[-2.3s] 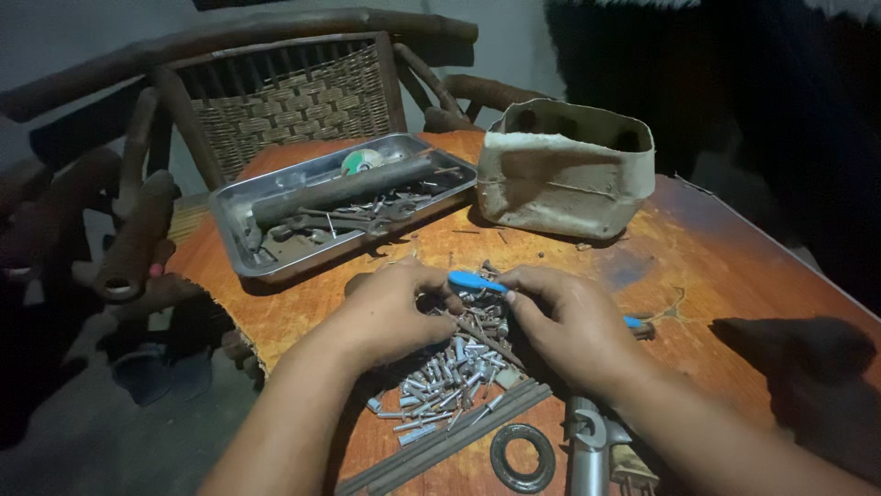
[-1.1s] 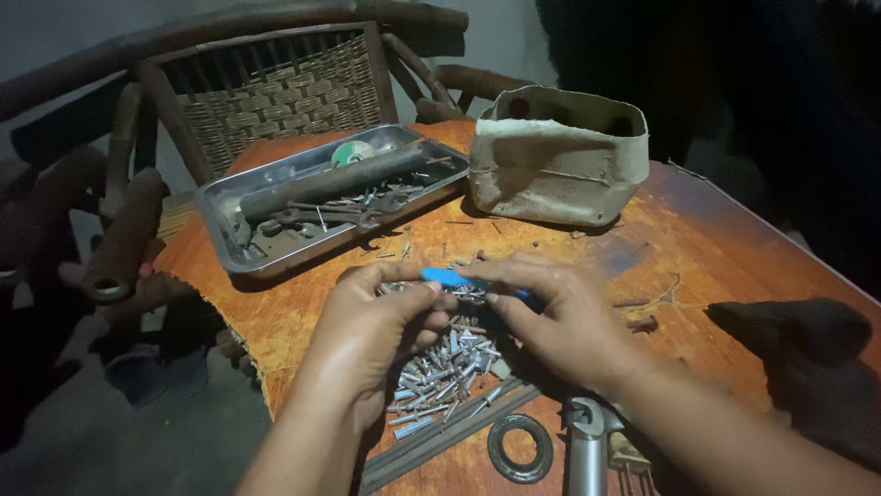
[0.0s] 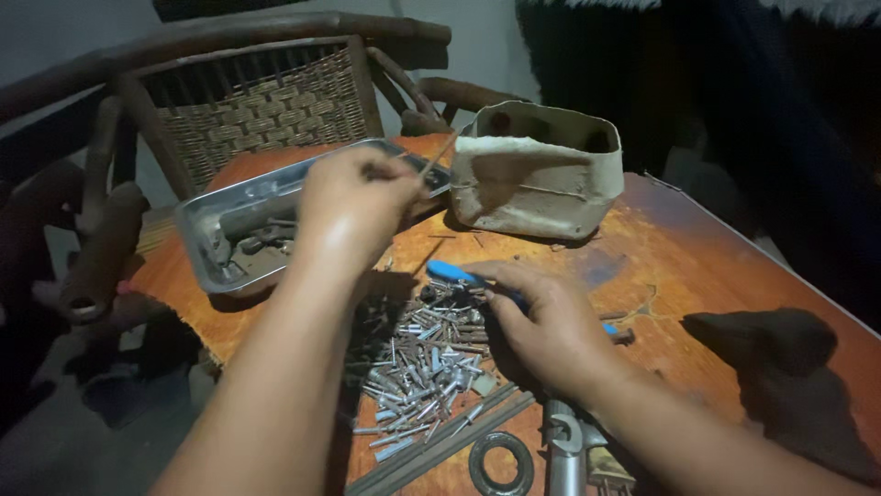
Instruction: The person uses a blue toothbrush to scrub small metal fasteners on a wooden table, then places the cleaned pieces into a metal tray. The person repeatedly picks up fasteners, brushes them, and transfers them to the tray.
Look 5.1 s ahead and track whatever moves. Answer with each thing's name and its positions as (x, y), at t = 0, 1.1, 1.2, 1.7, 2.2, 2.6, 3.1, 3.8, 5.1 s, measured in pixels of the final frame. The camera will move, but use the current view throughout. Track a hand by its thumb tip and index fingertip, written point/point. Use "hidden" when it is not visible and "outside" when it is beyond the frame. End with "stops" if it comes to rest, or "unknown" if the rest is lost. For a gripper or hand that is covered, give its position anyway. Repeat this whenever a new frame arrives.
blue toothbrush: (464, 277) (472, 288) (476, 283) (476, 266) (471, 279) (472, 277) (467, 266) (464, 276) (478, 257)
long rusty nail: hidden hidden hidden hidden hidden hidden (459, 309) (413, 288) (362, 257)
left hand: (416, 186)/(413, 180) (503, 167)/(512, 166) (485, 184)/(489, 183) (435, 290)/(439, 290) (472, 349)/(462, 325) (476, 345)/(471, 339) (448, 312)/(437, 309) (390, 293)/(380, 308) (347, 245)/(347, 267)
right hand: (491, 299)/(470, 269) (490, 303)/(473, 281) (490, 299)/(475, 277) (503, 283)/(500, 268) (498, 298)/(491, 287) (498, 295)/(489, 282) (496, 289)/(487, 279) (491, 298)/(478, 270) (502, 280)/(497, 266)

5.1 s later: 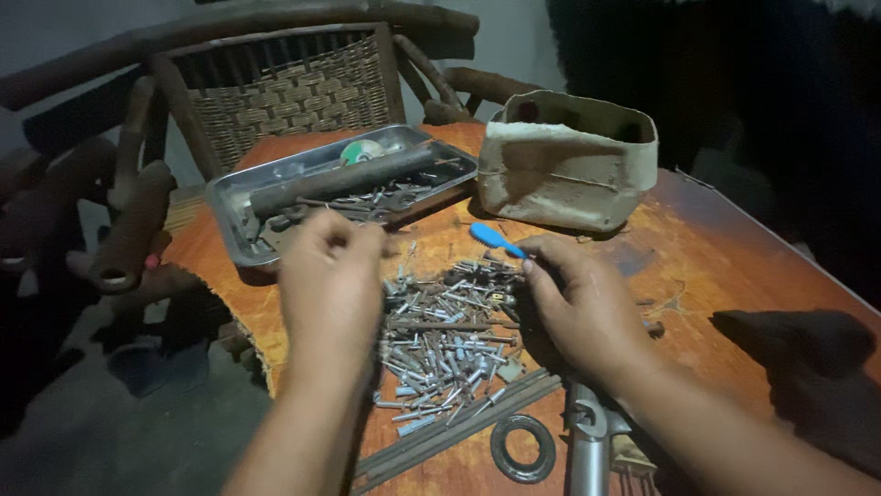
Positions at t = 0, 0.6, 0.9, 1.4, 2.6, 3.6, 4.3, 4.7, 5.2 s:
blue toothbrush: (504, 244) (494, 261) (497, 268) (503, 270) (486, 273) (479, 254) (476, 262) (470, 273) (482, 258)
long rusty nail: (392, 240) (514, 118) (540, 135) hidden hidden hidden hidden hidden hidden
long rusty nail: (440, 327) (440, 327) (440, 327) (440, 327) (461, 321) (432, 280) (432, 271) (432, 272) (426, 282)
left hand: (378, 228)/(377, 250) (470, 107)/(469, 115) (500, 135)/(504, 132) (514, 135)/(509, 121) (440, 317)/(445, 310) (435, 297)/(427, 256) (424, 285)/(422, 252) (434, 287)/(425, 257) (417, 275)/(426, 262)
right hand: (528, 267)/(523, 254) (517, 281)/(510, 267) (516, 283)/(509, 272) (516, 285)/(513, 277) (514, 294)/(505, 282) (511, 283)/(500, 265) (501, 284)/(496, 265) (495, 290)/(480, 268) (510, 281)/(500, 268)

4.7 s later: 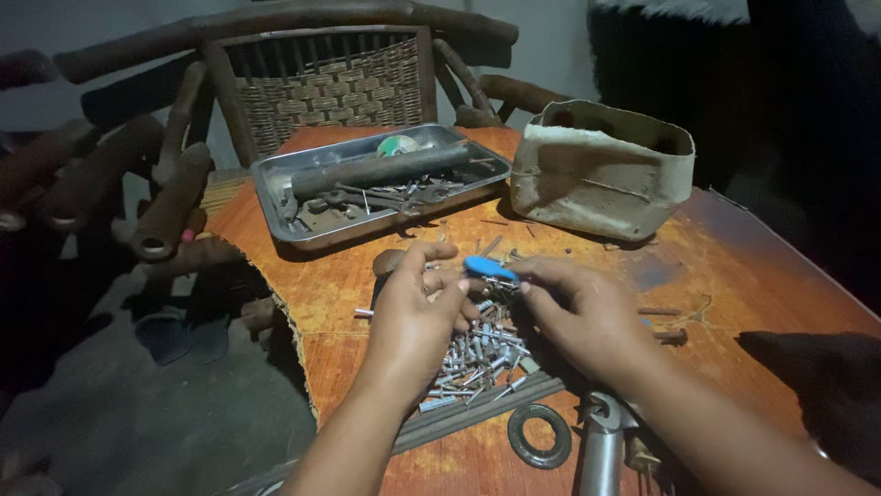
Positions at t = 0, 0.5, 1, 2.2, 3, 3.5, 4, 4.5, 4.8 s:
blue toothbrush: (500, 271) (512, 258) (493, 278) (503, 266) (511, 263) (509, 272) (522, 276) (658, 324) (658, 323)
long rusty nail: (476, 262) (469, 271) (471, 284) (469, 253) (465, 256) (536, 145) (568, 143) (601, 135) hidden
left hand: (464, 281)/(457, 252) (449, 268)/(457, 257) (448, 266)/(455, 254) (462, 294)/(458, 255) (445, 262)/(448, 252) (501, 142)/(511, 135) (543, 126)/(560, 130) (569, 145)/(586, 136) (592, 114)/(597, 121)
right hand: (524, 290)/(509, 267) (538, 283)/(528, 270) (517, 294)/(505, 273) (526, 285)/(519, 266) (534, 283)/(531, 267) (531, 290)/(526, 274) (534, 290)/(533, 281) (539, 286)/(532, 273) (534, 283)/(530, 268)

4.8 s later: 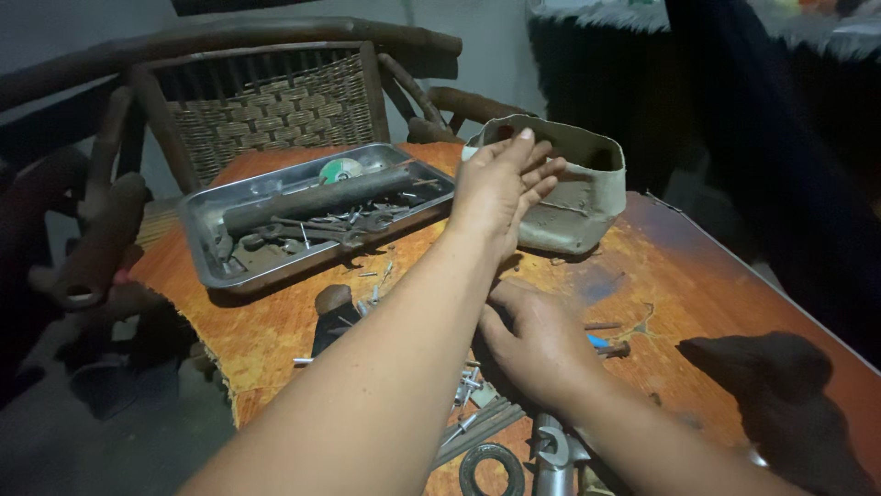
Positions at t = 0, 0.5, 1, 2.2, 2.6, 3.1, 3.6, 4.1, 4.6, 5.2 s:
blue toothbrush: (597, 340) (599, 342) (459, 289) (452, 291) (456, 279) (454, 286) (455, 293) (463, 295) stops
thin rusty nail: hidden hidden hidden (386, 283) (393, 281) (398, 285) (415, 204) (480, 150) hidden hidden
left hand: (523, 135)/(531, 140) (491, 194)/(499, 180) (428, 312)/(422, 305) (410, 282)/(403, 277) (407, 277)/(401, 278) (411, 276)/(405, 273) (420, 204)/(410, 193) (469, 152)/(468, 139) (487, 161)/(501, 153) (498, 184)/(497, 121)

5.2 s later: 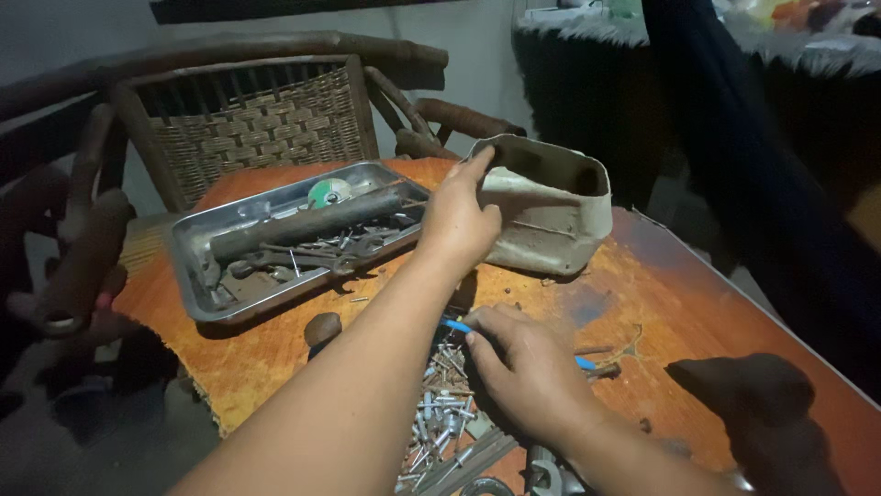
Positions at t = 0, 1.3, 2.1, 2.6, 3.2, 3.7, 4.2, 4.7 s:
blue toothbrush: (460, 327) (451, 311) (453, 305) (450, 304) (457, 299) stops
left hand: (487, 210)/(485, 147) (443, 346)/(432, 327) (399, 306)/(390, 316) (388, 304)/(395, 323) (392, 311)/(406, 342) (401, 313)/(408, 344) (400, 309)/(397, 344) (399, 308)/(388, 341)
right hand: (470, 340)/(468, 328) (481, 331)/(473, 316) (485, 328)/(472, 306) (482, 329)/(472, 317) (486, 319)/(475, 305) (483, 319)/(471, 306) (480, 319)/(472, 304) (487, 322)/(475, 309)

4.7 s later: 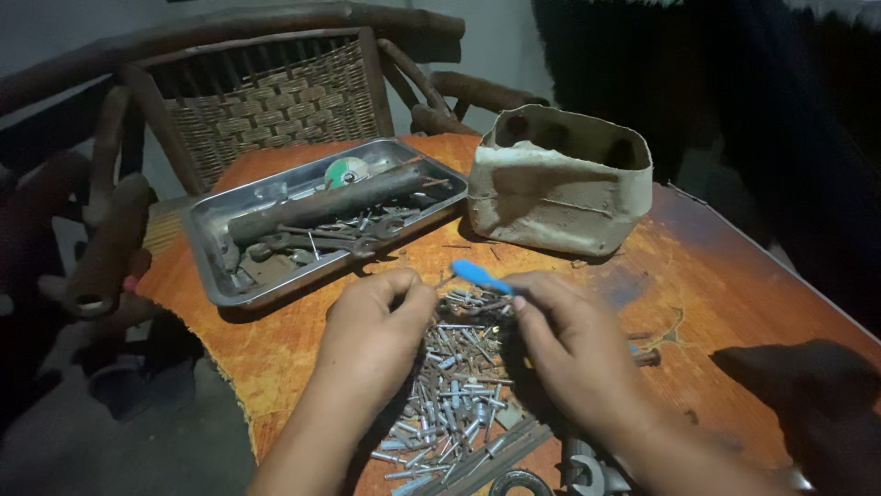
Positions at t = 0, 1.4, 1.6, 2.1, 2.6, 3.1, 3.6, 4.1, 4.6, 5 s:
blue toothbrush: (487, 281) (497, 308) (494, 307) (494, 288) (489, 292) (491, 289) (487, 286) (487, 282) (499, 271) (482, 278)
silver blind rivet: hidden hidden hidden hidden hidden (455, 298) (457, 294) (446, 287) (443, 279) (437, 285)
left hand: (428, 290)/(418, 324) (531, 139)/(518, 147) (523, 162)/(514, 141) (443, 280)/(451, 271) (455, 316)/(448, 295) (453, 298)/(447, 287) (458, 301)/(445, 275) (437, 292)/(449, 280) stops
right hand: (521, 304)/(507, 291) (517, 321)/(505, 306) (516, 322)/(504, 305) (523, 306)/(514, 296) (522, 313)/(514, 300) (523, 310)/(514, 297) (520, 310)/(505, 297) (519, 298)/(508, 287) (532, 304)/(517, 290) (520, 304)/(504, 287)

